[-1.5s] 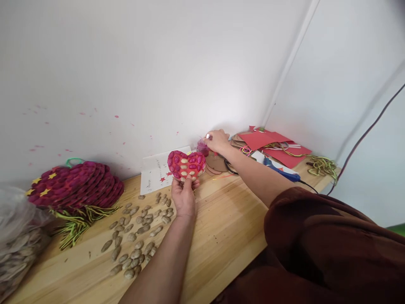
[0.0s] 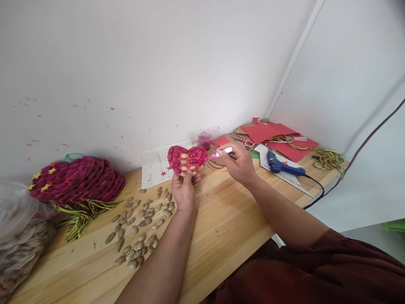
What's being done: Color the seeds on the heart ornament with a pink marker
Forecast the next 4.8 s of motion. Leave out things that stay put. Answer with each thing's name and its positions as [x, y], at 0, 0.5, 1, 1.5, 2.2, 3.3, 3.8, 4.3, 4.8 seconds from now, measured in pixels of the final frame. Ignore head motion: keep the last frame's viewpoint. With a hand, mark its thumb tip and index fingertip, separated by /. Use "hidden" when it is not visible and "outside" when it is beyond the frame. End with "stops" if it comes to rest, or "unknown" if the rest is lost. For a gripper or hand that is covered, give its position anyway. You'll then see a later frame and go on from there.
right hand: [219, 150]/[217, 152] [219, 152]/[217, 154] [217, 153]/[215, 155] [216, 155]/[215, 159] [214, 158]/[213, 161] [220, 153]/[218, 155] [221, 152]/[219, 155] [224, 149]/[222, 151] [225, 147]/[222, 150]

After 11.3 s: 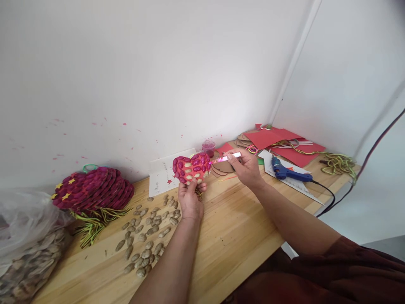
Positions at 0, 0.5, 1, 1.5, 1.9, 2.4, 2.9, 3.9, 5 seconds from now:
pink and white marker: [227, 158] [218, 169] [217, 169] [216, 171] [217, 170] [214, 173] [215, 170] stops
right hand: [226, 154]/[225, 156] [217, 167]/[216, 168] [216, 167]/[214, 169] [216, 169]/[213, 171] [216, 168]/[214, 170] [215, 170]/[212, 172] [216, 168]/[214, 170] [218, 166]/[216, 168] [215, 169]/[214, 171]

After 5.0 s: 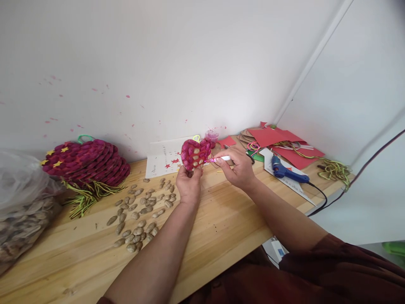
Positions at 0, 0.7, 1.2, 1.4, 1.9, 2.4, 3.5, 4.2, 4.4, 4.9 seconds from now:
pink and white marker: [219, 159] [219, 160] [217, 161] [216, 162] [217, 161] [217, 161] [220, 158] [222, 155] [222, 156] [226, 152]
right hand: [218, 158]/[216, 160] [217, 158]/[215, 161] [216, 160]/[214, 162] [215, 161]/[214, 163] [216, 160]/[214, 161] [216, 159]/[214, 161] [219, 158]/[217, 159] [222, 154]/[219, 156] [222, 154]/[219, 155] [227, 149]/[224, 151]

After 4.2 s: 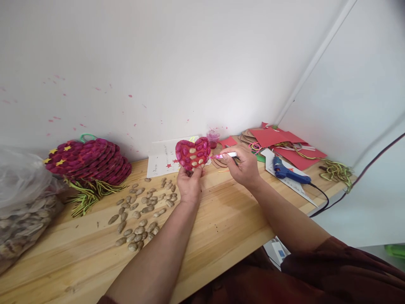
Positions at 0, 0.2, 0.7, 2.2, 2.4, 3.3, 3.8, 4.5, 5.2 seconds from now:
pink and white marker: [223, 155] [223, 156] [227, 152] [224, 125] [229, 135] [225, 154] [224, 155] [224, 156] [227, 153]
right hand: [223, 154]/[220, 156] [224, 154]/[221, 155] [228, 149]/[225, 150] [223, 122]/[222, 126] [228, 129]/[226, 134] [226, 151]/[224, 151] [226, 153]/[222, 155] [225, 153]/[221, 155] [228, 151]/[225, 151]

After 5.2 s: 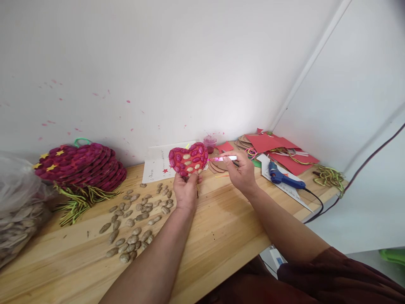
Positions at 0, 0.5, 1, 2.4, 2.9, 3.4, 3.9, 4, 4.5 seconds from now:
pink and white marker: [223, 159] [223, 158] [225, 158] [221, 162] [217, 166] [219, 165] stops
right hand: [224, 156]/[221, 157] [225, 156]/[222, 156] [226, 156]/[223, 156] [220, 160]/[217, 161] [217, 165]/[213, 166] [219, 163]/[216, 165] stops

